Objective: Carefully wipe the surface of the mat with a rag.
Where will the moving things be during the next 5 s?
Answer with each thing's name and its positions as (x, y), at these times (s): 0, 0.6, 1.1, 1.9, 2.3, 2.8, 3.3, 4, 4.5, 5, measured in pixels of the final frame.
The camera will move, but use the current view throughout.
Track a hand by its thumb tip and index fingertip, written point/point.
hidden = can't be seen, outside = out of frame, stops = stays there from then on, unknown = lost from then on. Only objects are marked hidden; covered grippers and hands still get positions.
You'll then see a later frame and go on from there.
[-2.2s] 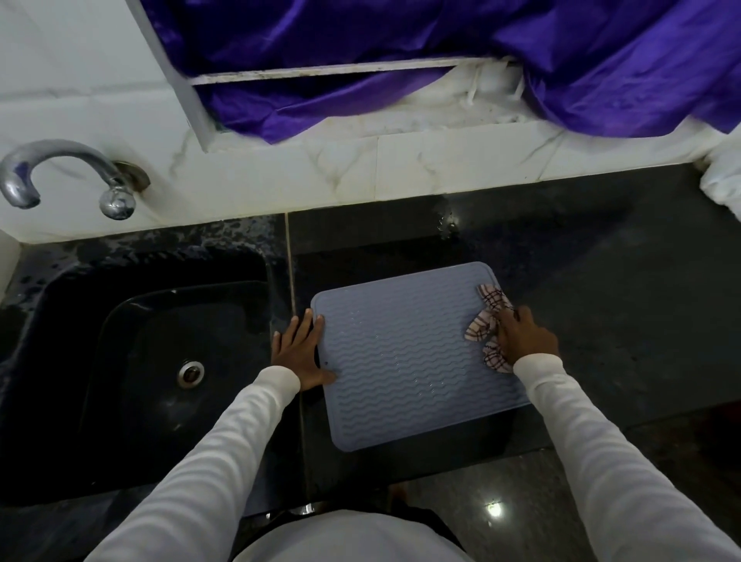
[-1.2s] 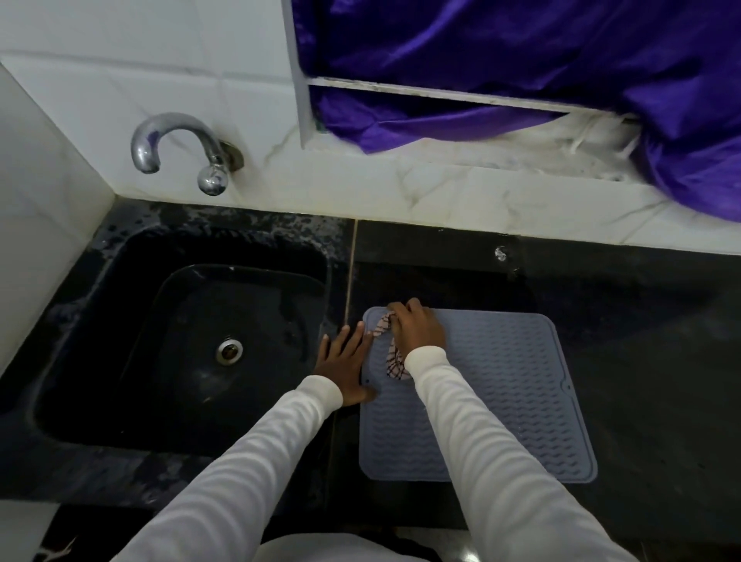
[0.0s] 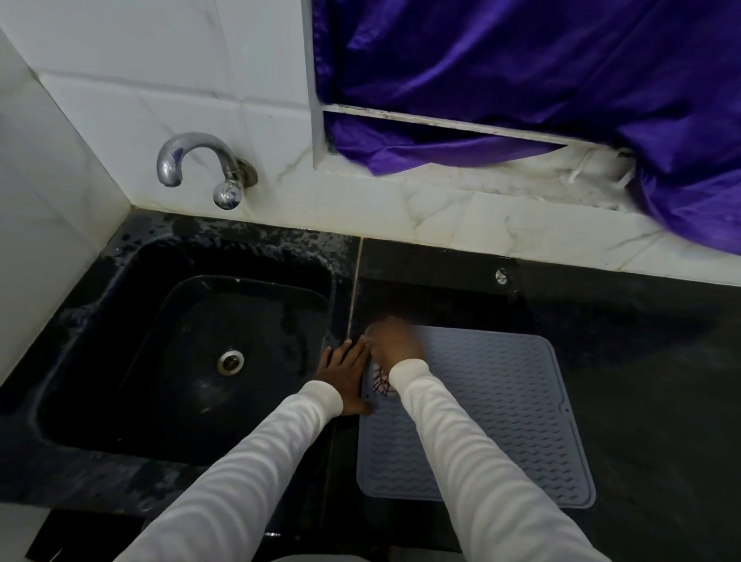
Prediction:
checkered rag: (381, 369) (387, 357) (382, 361) (378, 364) (392, 360) (377, 368) (384, 402) (381, 381) (379, 415) (375, 348)
right hand: (373, 344)/(371, 333) (393, 326)/(392, 319) (380, 329)/(378, 323) (376, 339)/(375, 328) (401, 332)/(400, 318) (375, 336)/(380, 333) (372, 372)/(378, 369) (377, 343)/(381, 341) (372, 410)/(377, 395) (380, 322)/(383, 314)

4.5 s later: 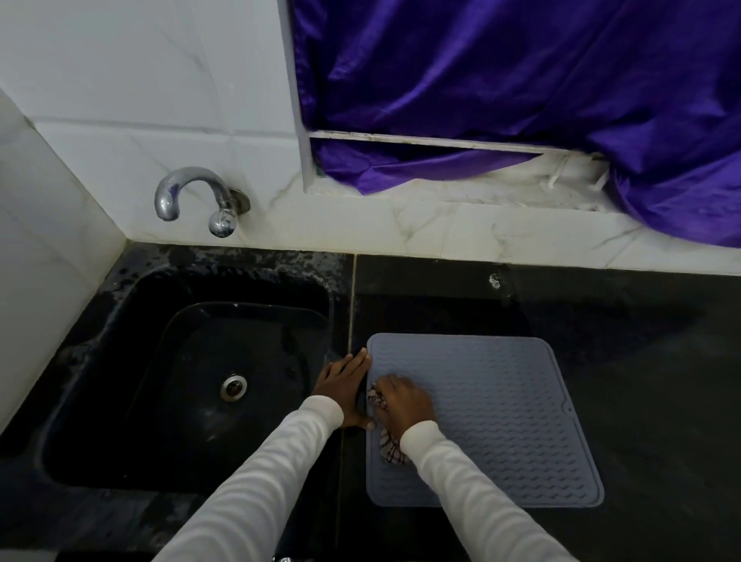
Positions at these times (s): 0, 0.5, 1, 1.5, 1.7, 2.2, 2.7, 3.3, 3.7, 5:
checkered rag: (386, 429) (377, 361) (379, 403) (389, 452) (388, 463) (401, 503) (379, 461) (380, 455) (382, 517) (384, 535)
left hand: (374, 423)/(368, 351) (374, 423)/(364, 351) (374, 421)/(365, 353) (376, 419)/(365, 352) (374, 420)/(366, 352) (374, 417)/(367, 353) (375, 415)/(366, 354) (371, 407)/(366, 353) (370, 408)/(366, 354) (377, 438)/(366, 357)
right hand: (378, 424)/(382, 409) (379, 336)/(381, 327) (380, 379)/(379, 378) (387, 424)/(382, 419) (389, 433)/(381, 426) (385, 459)/(380, 453) (383, 436)/(375, 431) (384, 425)/(380, 417) (379, 475)/(381, 475) (386, 532)/(380, 512)

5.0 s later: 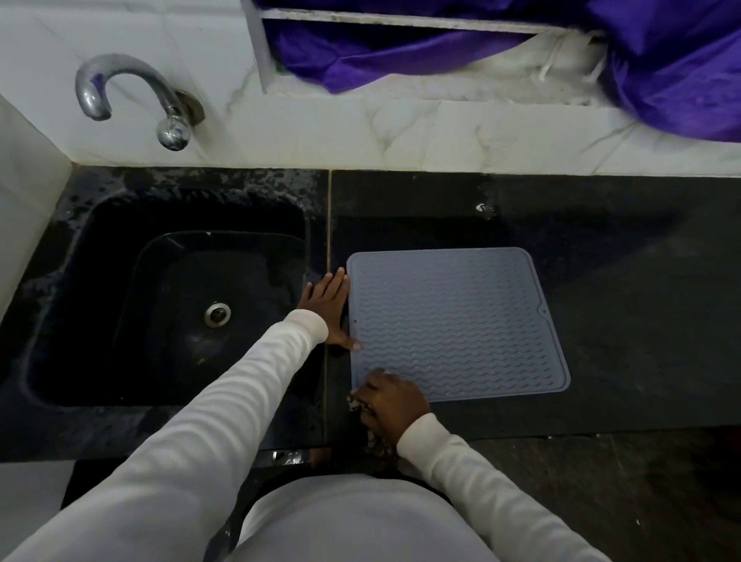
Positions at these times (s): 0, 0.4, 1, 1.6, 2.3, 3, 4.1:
checkered rag: (368, 426) (467, 423) (407, 420) (440, 411) (560, 389) (445, 398) (521, 327)
left hand: (360, 347)/(346, 274) (359, 348)/(348, 273) (359, 348)/(349, 274) (362, 349)/(350, 274) (360, 350)/(358, 277) (364, 356)/(358, 277) (355, 338)/(362, 268)
right hand: (370, 424)/(364, 409) (456, 414)/(450, 402) (408, 416)/(400, 397) (438, 387)/(439, 380) (561, 367)/(571, 356) (446, 370)/(446, 360) (525, 309)/(527, 300)

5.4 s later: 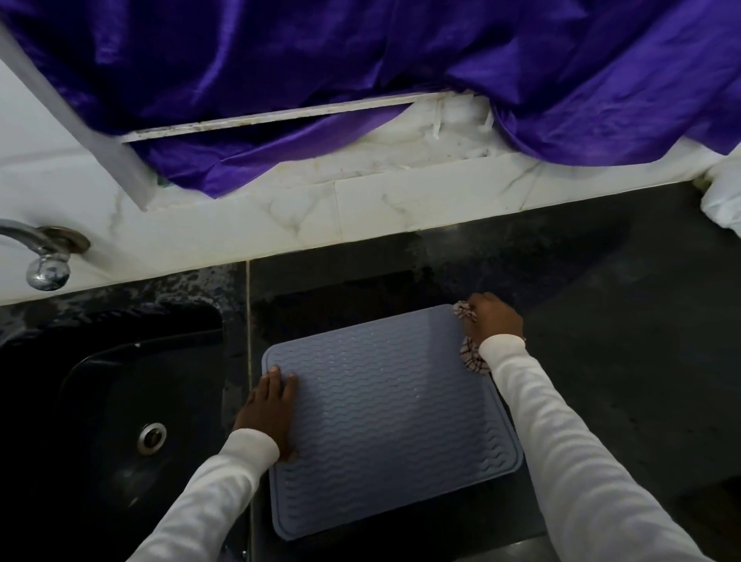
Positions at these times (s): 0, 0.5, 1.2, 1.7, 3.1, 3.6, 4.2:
checkered rag: (469, 338) (450, 338) (453, 343) (458, 349) (451, 339) (482, 399) (462, 355)
left hand: (300, 444)/(292, 365) (295, 452)/(288, 369) (357, 404)/(338, 348) (433, 360)/(423, 323) stops
right hand: (466, 316)/(471, 307) (458, 319)/(457, 312) (458, 321)/(454, 314) (457, 325)/(454, 319) (452, 317)/(443, 307) (482, 368)/(468, 357) (465, 334)/(460, 327)

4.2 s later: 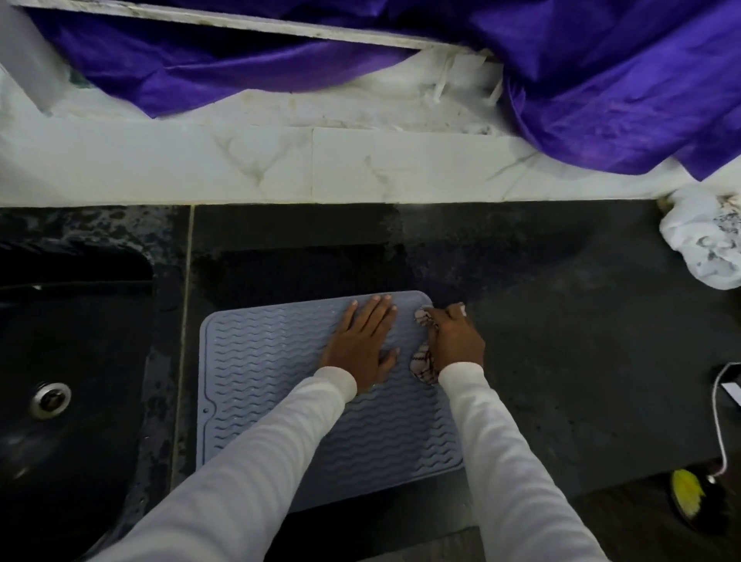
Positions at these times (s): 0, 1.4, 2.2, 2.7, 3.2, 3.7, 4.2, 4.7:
checkered rag: (425, 345) (454, 403) (437, 423) (457, 489) (451, 526) (415, 329) (423, 427) (365, 402)
left hand: (396, 347)/(389, 305) (398, 348)/(392, 306) (397, 348)/(391, 305) (397, 349)/(391, 307) (396, 349)/(391, 307) (396, 351)/(389, 306) (397, 350)/(391, 307) (355, 337)/(350, 303)
right hand: (432, 325)/(427, 316) (458, 374)/(450, 358) (446, 404)/(440, 381) (463, 471)/(461, 443) (446, 508)/(435, 476) (417, 339)/(419, 311) (422, 457)/(431, 420) (373, 400)/(369, 373)

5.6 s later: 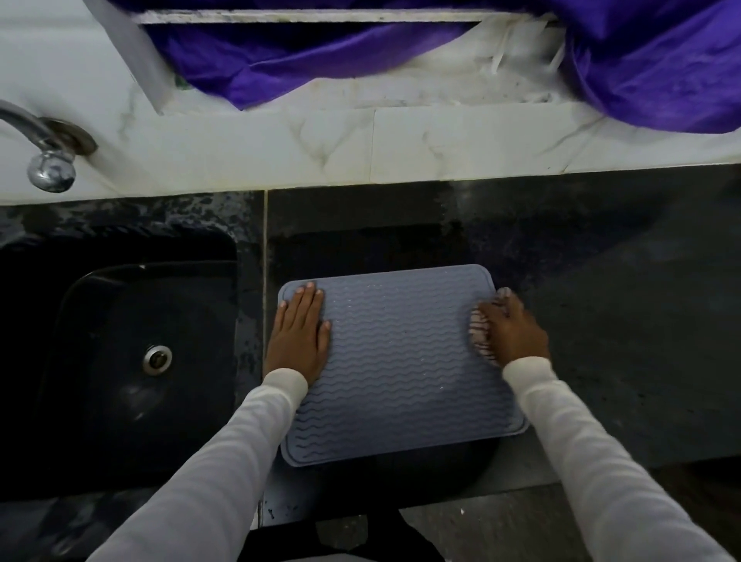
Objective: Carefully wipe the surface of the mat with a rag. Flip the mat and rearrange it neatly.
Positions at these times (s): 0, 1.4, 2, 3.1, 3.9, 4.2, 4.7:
checkered rag: (485, 329) (468, 308) (397, 343) (529, 376) (550, 390) (559, 386) (569, 391)
left hand: (325, 321)/(316, 289) (325, 321)/(315, 289) (420, 396)/(384, 327) (510, 375)/(529, 345) (541, 369)/(568, 356) (490, 342)/(508, 315) (314, 341)/(301, 319)
right hand: (481, 323)/(484, 304) (480, 298)/(475, 281) (417, 347)/(425, 318) (532, 423)/(555, 376) (556, 428)/(572, 415) (549, 407)/(590, 385) (489, 334)/(506, 308)

